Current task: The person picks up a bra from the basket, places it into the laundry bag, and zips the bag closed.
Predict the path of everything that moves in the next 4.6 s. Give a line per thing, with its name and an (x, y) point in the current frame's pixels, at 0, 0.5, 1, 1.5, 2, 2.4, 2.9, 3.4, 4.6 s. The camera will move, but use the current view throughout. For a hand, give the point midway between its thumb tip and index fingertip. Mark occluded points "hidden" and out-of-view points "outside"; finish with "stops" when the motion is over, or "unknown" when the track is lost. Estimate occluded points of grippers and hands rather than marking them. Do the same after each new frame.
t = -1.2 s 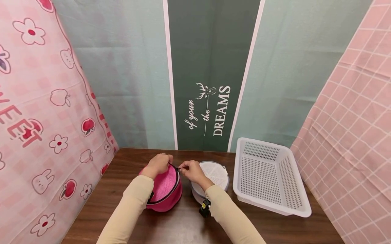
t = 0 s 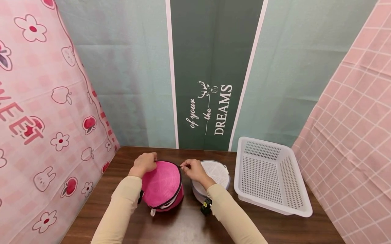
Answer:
left hand: (156, 164) (152, 164) (149, 164) (162, 160) (174, 165) (173, 165) (169, 163) (164, 162) (158, 162)

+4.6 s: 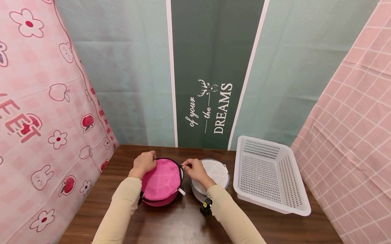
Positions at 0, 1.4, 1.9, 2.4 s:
left hand: (157, 161) (172, 162) (167, 158) (158, 156)

